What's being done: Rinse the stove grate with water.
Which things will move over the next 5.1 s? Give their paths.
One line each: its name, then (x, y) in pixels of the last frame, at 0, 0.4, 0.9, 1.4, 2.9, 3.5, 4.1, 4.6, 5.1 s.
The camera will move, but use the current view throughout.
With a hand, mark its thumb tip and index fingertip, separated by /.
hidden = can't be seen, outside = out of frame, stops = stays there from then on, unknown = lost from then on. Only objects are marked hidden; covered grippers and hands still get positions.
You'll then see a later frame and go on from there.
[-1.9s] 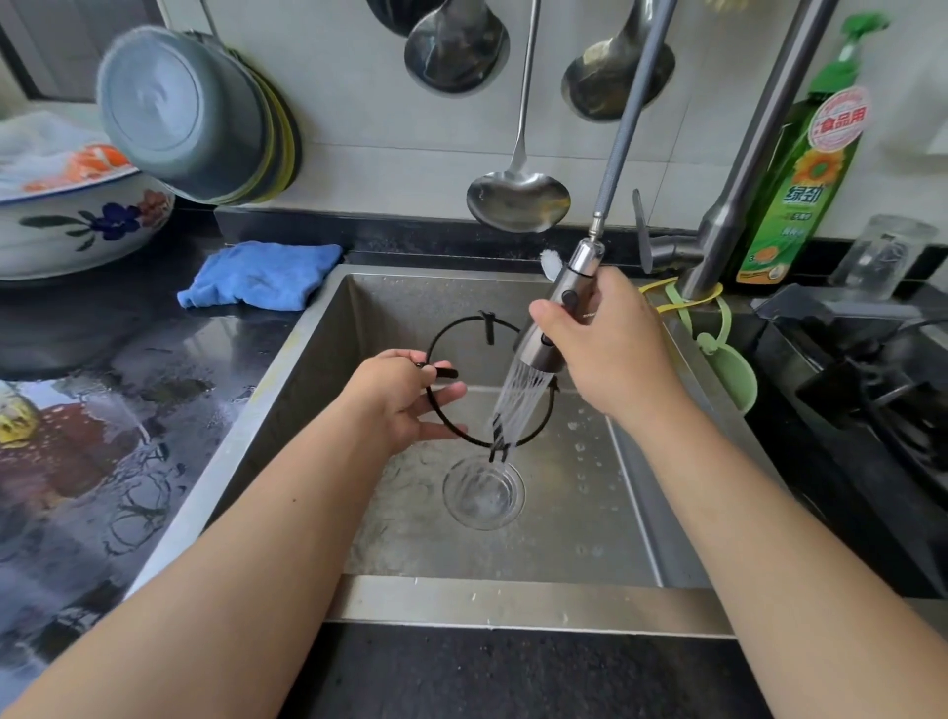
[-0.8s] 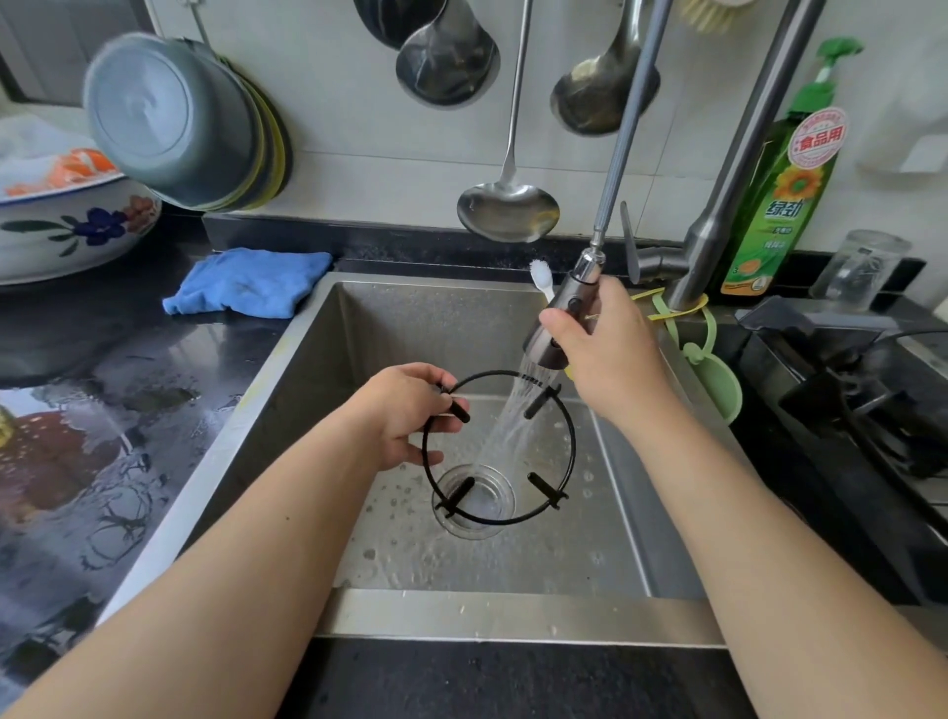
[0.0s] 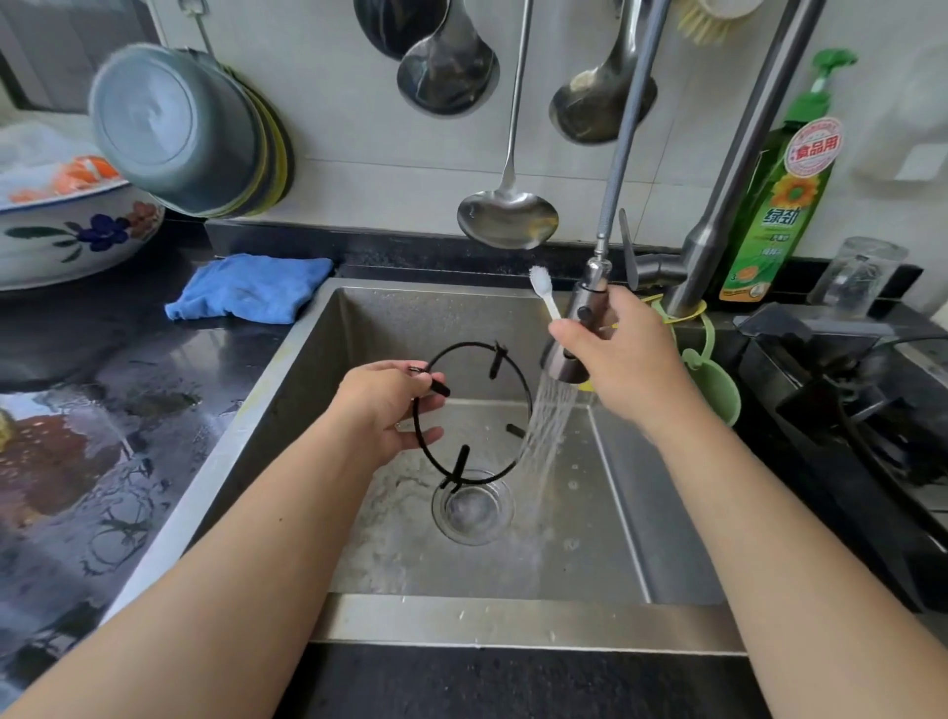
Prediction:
black ring stove grate: (472, 414) (476, 427) (475, 426) (501, 458) (486, 472) (431, 442) (427, 429) (431, 441) (433, 444)
pull-out faucet spray head: (579, 326) (570, 328) (591, 326) (577, 324) (546, 324) (553, 321) (602, 45) stops
faucet lever handle: (630, 252) (630, 252) (630, 252) (630, 252) (630, 252) (630, 252) (630, 252) (630, 252) (639, 222)
left hand: (428, 382)/(433, 368) (436, 389)/(441, 377) (424, 390)/(430, 378) (445, 407)/(457, 395) (473, 404)/(484, 404) (440, 387)/(454, 387) (437, 380)/(448, 375) (438, 391)/(450, 386) (446, 399)/(455, 394)
right hand: (553, 316)/(570, 320) (545, 318)/(559, 322) (542, 345)/(576, 326) (541, 338)/(571, 326) (507, 339)/(538, 327) (551, 340)/(543, 303) (516, 360)/(506, 368) (573, 381)/(555, 376) (636, 273)/(621, 268)

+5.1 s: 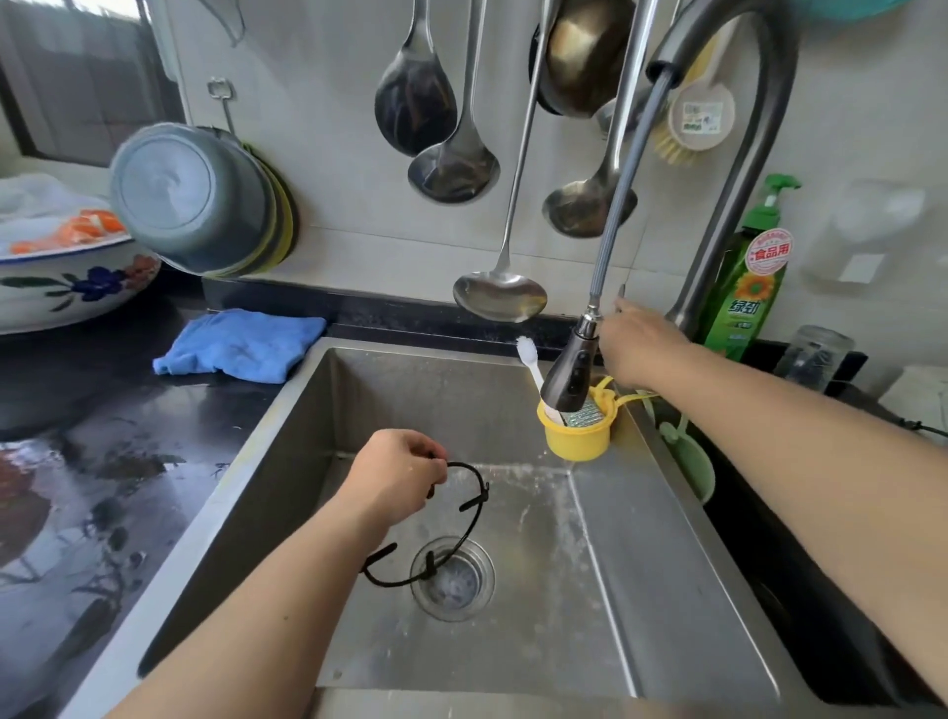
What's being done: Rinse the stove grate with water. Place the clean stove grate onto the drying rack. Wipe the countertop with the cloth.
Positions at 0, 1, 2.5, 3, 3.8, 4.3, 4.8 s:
black ring stove grate: (428, 525) outside outside stops
blue cloth: (241, 344) (241, 344) (241, 344) (241, 344) (175, 366) (604, 540) (606, 590)
left hand: (435, 469)/(445, 464) (714, 456)/(741, 326) (616, 594)/(617, 602) (182, 549)/(222, 498) (126, 337)/(132, 252) (724, 698)/(691, 500) (601, 633)/(634, 592)
right hand: (619, 352)/(604, 346) (906, 492)/(940, 525) (833, 573)/(891, 600) (380, 461)/(355, 444) (100, 177)/(78, 232) (722, 306)/(617, 414) (777, 451)/(719, 491)

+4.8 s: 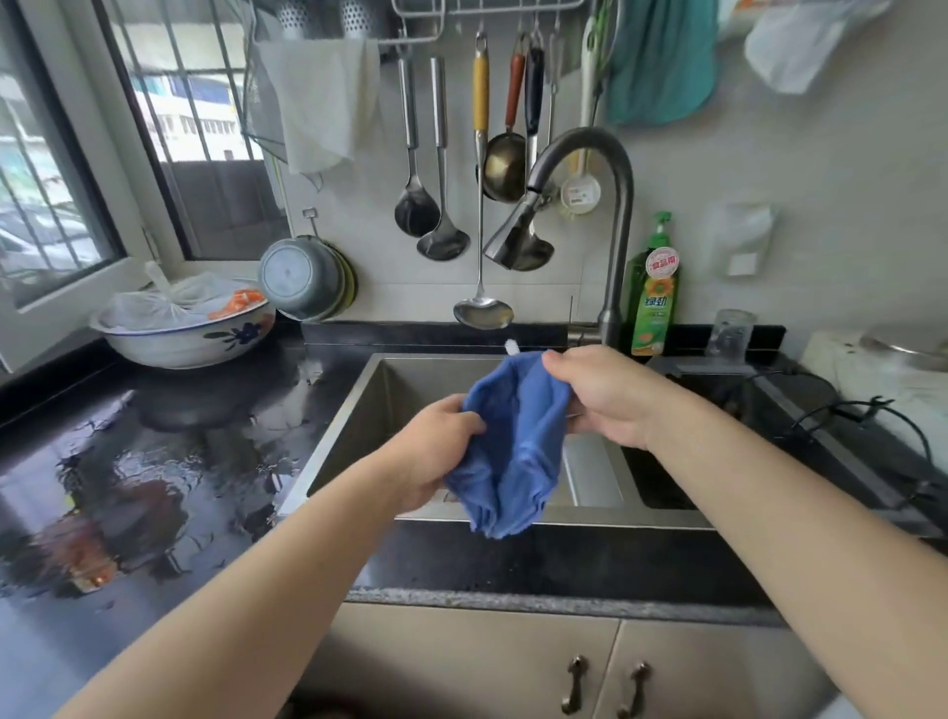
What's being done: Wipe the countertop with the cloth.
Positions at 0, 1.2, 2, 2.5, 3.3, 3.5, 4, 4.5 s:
blue cloth: (511, 442) (548, 551) (127, 581) (191, 484) (226, 403) (130, 424) outside (306, 496)
left hand: (481, 430)/(500, 420) (553, 544)/(549, 493) (66, 558)/outside (154, 456)/(89, 462) (215, 387)/(213, 369) (111, 404)/(102, 398) outside (313, 481)/(305, 479)
right hand: (542, 355)/(528, 376) (591, 555)/(596, 510) (152, 571)/(221, 511) (216, 454)/(290, 433) (213, 376)/(225, 368) (131, 401)/(128, 395) outside (338, 508)/(342, 493)

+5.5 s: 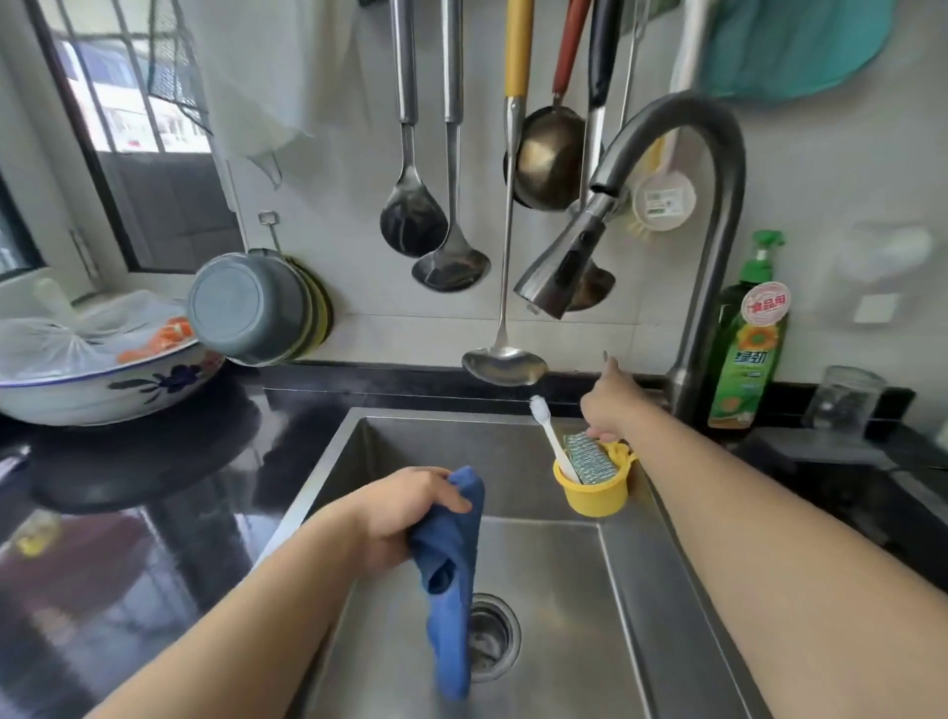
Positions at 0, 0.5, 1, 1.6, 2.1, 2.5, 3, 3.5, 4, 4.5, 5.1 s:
blue cloth: (449, 571) (438, 625) (440, 603) (418, 619) (469, 644) (433, 597) (430, 597) (417, 643) (439, 575) (465, 547) (489, 581)
faucet lever handle: (609, 371) (613, 390) (613, 390) (613, 390) (613, 390) (613, 390) (613, 390) (612, 377) (621, 386) stops
left hand: (467, 515)/(477, 499) (452, 553)/(454, 555) (418, 614)/(440, 543) (435, 575)/(439, 563) (422, 634)/(447, 603) (424, 567)/(441, 554) (430, 588)/(447, 553) (436, 620)/(439, 596) (432, 531)/(439, 520) (475, 491)/(487, 485) (508, 517)/(505, 536)
right hand: (588, 413)/(610, 368) (453, 612)/(446, 601) (412, 536)/(417, 537) (429, 624)/(410, 579) (416, 552)/(418, 582) (448, 521)/(440, 527) (492, 545)/(473, 547) (603, 426)/(614, 391) (480, 512)/(464, 563) (494, 478)/(426, 508) (496, 520)/(480, 538)

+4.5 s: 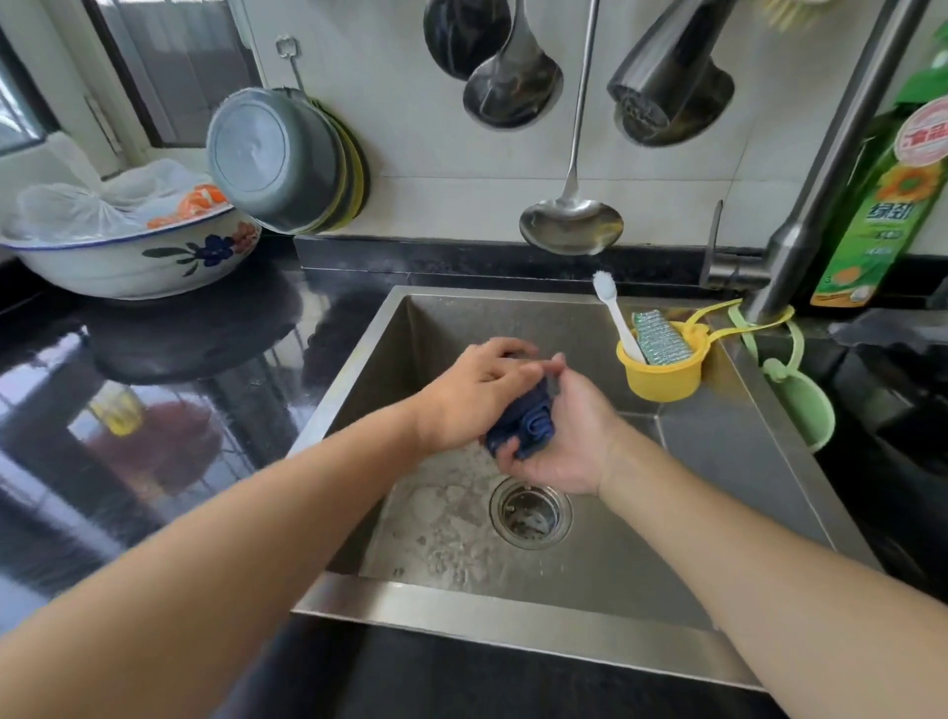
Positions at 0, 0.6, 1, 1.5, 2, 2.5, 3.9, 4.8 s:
blue cloth: (523, 420) (548, 456) (535, 452) (518, 429) (511, 450) (532, 437) (603, 402) outside
left hand: (537, 360)/(548, 357) (571, 392)/(568, 410) (532, 371)/(531, 384) (532, 366)/(520, 384) (486, 401)/(503, 414) (516, 439)/(540, 360) (587, 104)/(569, 153) outside
right hand: (556, 350)/(481, 379) (554, 398)/(538, 414) (546, 381)/(515, 415) (538, 370)/(532, 414) (500, 448)/(484, 429) (509, 381)/(508, 389) (717, 158)/(651, 143) outside

